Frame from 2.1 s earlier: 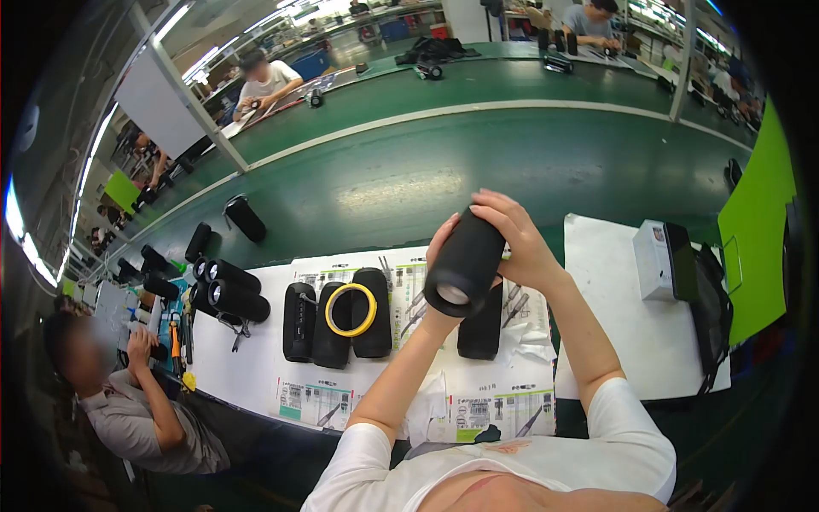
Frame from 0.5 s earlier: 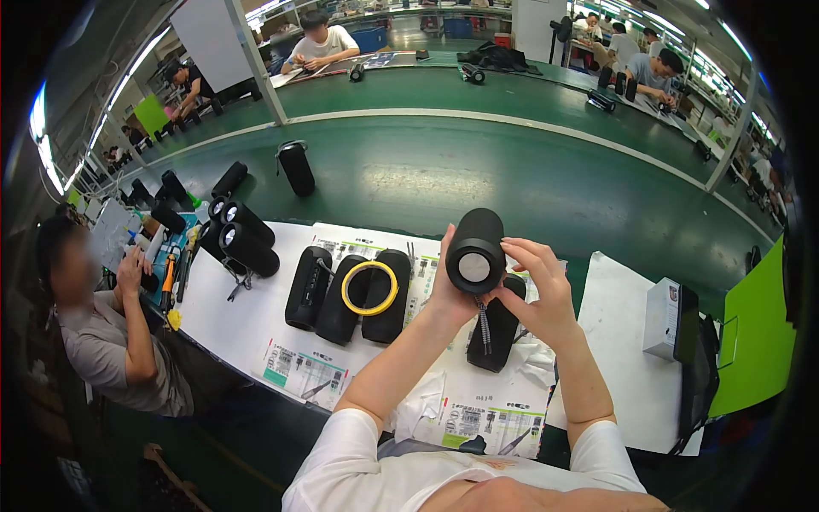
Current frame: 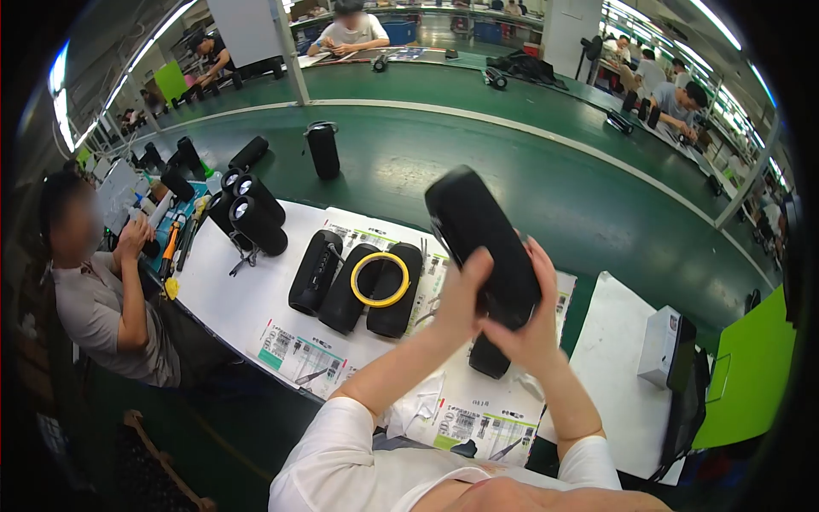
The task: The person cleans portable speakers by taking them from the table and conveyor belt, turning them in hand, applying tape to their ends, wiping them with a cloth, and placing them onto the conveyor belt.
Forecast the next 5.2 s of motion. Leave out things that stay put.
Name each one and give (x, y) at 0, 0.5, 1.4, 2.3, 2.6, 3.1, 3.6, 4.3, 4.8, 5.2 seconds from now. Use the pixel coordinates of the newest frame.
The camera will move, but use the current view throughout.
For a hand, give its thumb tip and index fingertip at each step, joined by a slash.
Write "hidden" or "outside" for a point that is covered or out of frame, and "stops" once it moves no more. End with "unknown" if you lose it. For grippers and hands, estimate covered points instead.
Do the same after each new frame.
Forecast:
black cylindrical portable speaker: (484, 247) (539, 232) (616, 221) stops
black cylindrical portable speaker: (490, 353) (490, 353) (509, 288) (498, 259) (514, 253) (509, 253) (486, 232) (490, 257) (500, 264) (554, 189)
left hand: (477, 243)/(505, 234) (529, 296)/(496, 212) (515, 289)/(502, 242) (521, 276)/(500, 245) (534, 290)/(511, 232) (522, 271)/(509, 221) (481, 225)/(490, 222) (480, 238)/(508, 246) (483, 232)/(516, 241) (512, 275)/(511, 259)
right hand: (488, 310)/(532, 255) (497, 299)/(528, 258) (528, 268)/(533, 242) (481, 288)/(519, 242) (504, 273)/(541, 235) (508, 264)/(537, 227) (506, 276)/(546, 224) (501, 290)/(525, 243) (495, 288)/(524, 247) (536, 191)/(563, 167)

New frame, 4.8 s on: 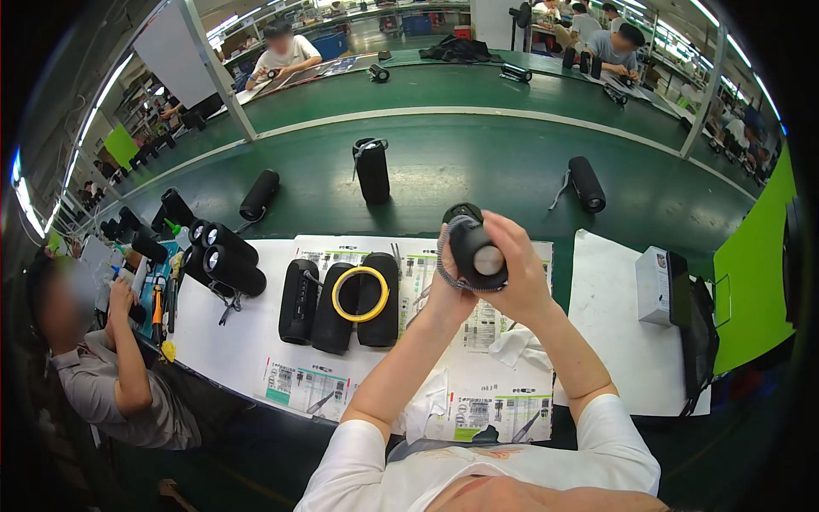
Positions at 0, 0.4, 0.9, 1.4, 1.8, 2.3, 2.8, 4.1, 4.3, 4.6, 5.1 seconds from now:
black cylindrical portable speaker: (475, 248) (515, 164) (518, 173) (515, 195) (546, 185) stops
black cylindrical portable speaker: (372, 172) (372, 172) (372, 172) (372, 172) (372, 172) (392, 172) (445, 259) (567, 270) (554, 271) (543, 243) (536, 239)
left hand: (444, 224)/(479, 224) (486, 257)/(481, 242) (483, 264)/(486, 259) (482, 264)/(475, 249) (485, 265)/(475, 249) (483, 261)/(471, 247) (444, 245)/(491, 250) (531, 284)/(517, 244) (512, 278)/(506, 261) (492, 240)/(495, 234) (541, 272)/(494, 214)
right hand: (469, 275)/(485, 229) (489, 170)/(509, 140) (478, 170)/(488, 130) (473, 155)/(504, 123) (462, 167)/(465, 134) (407, 165)/(436, 136) (480, 228)/(487, 193) (509, 276)/(518, 231) (513, 273)/(524, 239) (513, 249)/(519, 224) (488, 261)/(536, 225)

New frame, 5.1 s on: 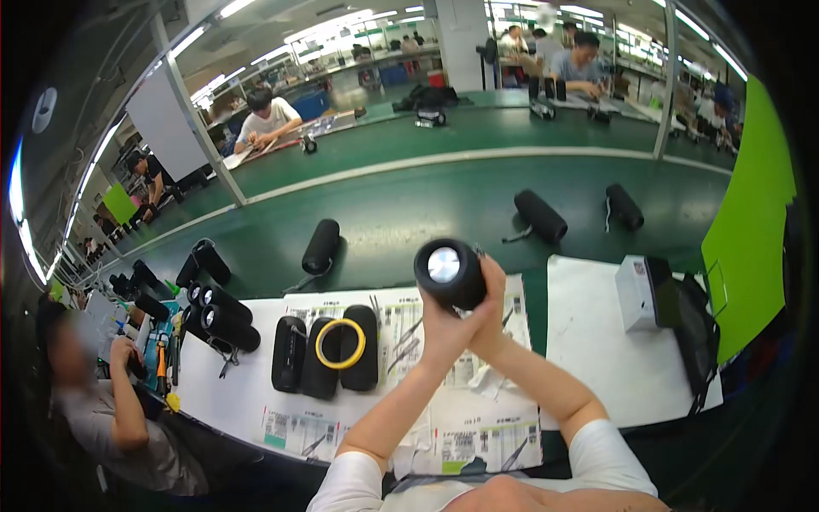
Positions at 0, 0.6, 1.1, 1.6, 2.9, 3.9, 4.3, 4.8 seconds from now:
black cylindrical portable speaker: (450, 275) (422, 272) (404, 279) (407, 281) (444, 289) (440, 285) (483, 267) (485, 278)
left hand: (493, 304)/(443, 258) (455, 288)/(406, 247) (382, 259)/(423, 255) (386, 260)/(430, 256) (443, 277)/(437, 254) (419, 279)/(439, 273) (443, 278)/(461, 276) (436, 287)/(459, 276)
right hand: (444, 302)/(480, 262) (463, 284)/(470, 251) (480, 275)/(473, 268) (474, 333)/(460, 331) (494, 278)/(470, 264) (439, 312)/(450, 262) (492, 248)/(492, 243) (468, 298)/(488, 253)

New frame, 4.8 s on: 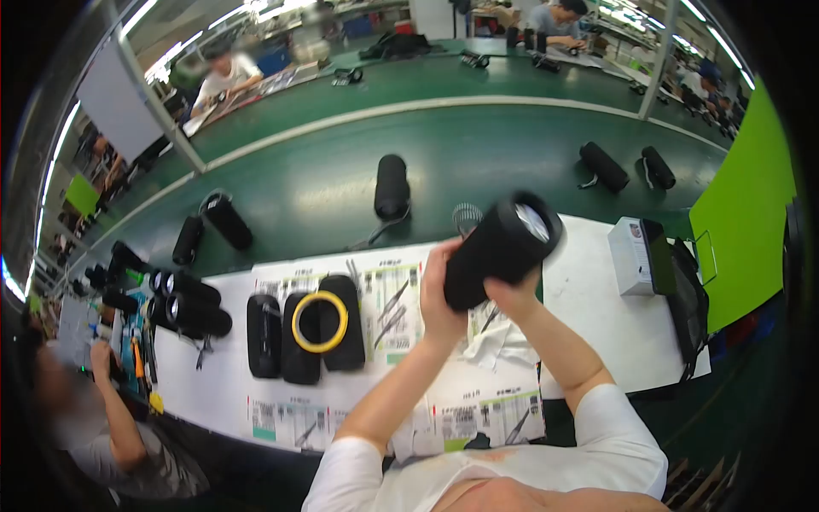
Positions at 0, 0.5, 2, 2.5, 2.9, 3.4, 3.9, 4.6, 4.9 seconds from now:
black cylindrical portable speaker: (502, 251) (481, 178) (552, 179) stops
black cylindrical portable speaker: (392, 187) (392, 187) (483, 240) (475, 275) (451, 288) (427, 259) (442, 234) (456, 253) (421, 240)
left hand: (429, 254)/(454, 239) (456, 264)/(454, 262) (469, 265)/(471, 245) (468, 286)/(444, 252) (455, 287)/(434, 264) (381, 225)/(425, 227) (474, 261)/(431, 229) (480, 268)/(451, 227) (388, 240)/(417, 231)
right hand: (472, 270)/(491, 213) (499, 190)/(481, 173) (484, 231)/(505, 174) (469, 291)/(504, 236) (452, 307)/(475, 248) (440, 304)/(445, 248) (448, 291)/(466, 224) (467, 268)/(495, 224) (457, 282)/(461, 255)

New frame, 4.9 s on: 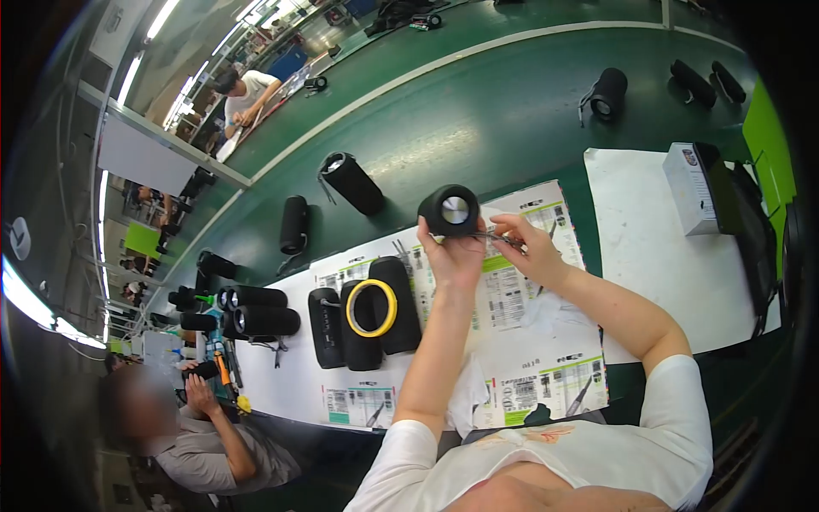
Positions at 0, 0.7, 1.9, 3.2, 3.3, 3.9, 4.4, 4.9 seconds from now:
black cylindrical portable speaker: (449, 211) (463, 210) (516, 122) stops
black cylindrical portable speaker: (352, 183) (352, 183) (391, 172) (490, 219) (532, 277) (484, 187) (457, 203) (443, 215)
left hand: (419, 217)/(449, 200) (428, 213)/(480, 192) (406, 154)/(368, 133) (507, 299)/(448, 228) (531, 313)/(463, 271) (496, 236)/(441, 190) (452, 232)/(426, 205) (407, 215)/(435, 206)
right hand: (500, 246)/(497, 218) (505, 257)/(503, 249) (489, 249)/(508, 265) (475, 303)/(486, 229) (493, 308)/(497, 251) (470, 267)/(488, 199) (474, 321)/(442, 277) (498, 297)/(482, 252)

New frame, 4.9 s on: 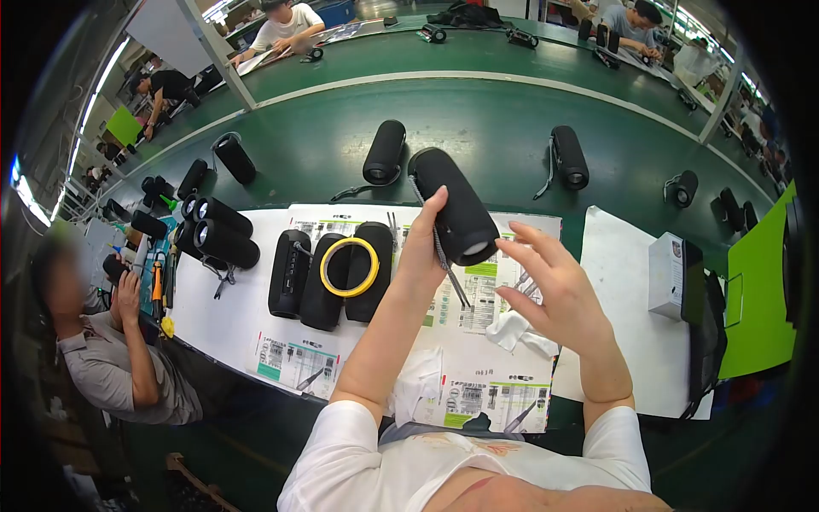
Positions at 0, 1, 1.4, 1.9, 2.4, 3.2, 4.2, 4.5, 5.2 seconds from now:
black cylindrical portable speaker: (452, 206) (485, 212) (467, 215) (549, 136) stops
black cylindrical portable speaker: (384, 152) (384, 152) (384, 152) (384, 152) (436, 143) (668, 226) (540, 171) (545, 201) (536, 223)
left hand: (437, 188)/(461, 193) (426, 206)/(493, 196) (514, 207)/(490, 181) (502, 150)/(480, 130) (432, 158)/(401, 138) (551, 249)/(532, 180) (529, 230)/(501, 145) (539, 258)/(525, 159) (561, 185)/(505, 132)
right hand: (505, 292)/(508, 246) (513, 334)/(495, 291) (565, 416)/(520, 379) (592, 442)/(545, 420) (586, 435)/(549, 409) (541, 254)/(553, 179) (573, 225)/(559, 168) (493, 282)/(501, 213) (508, 229)/(525, 199)

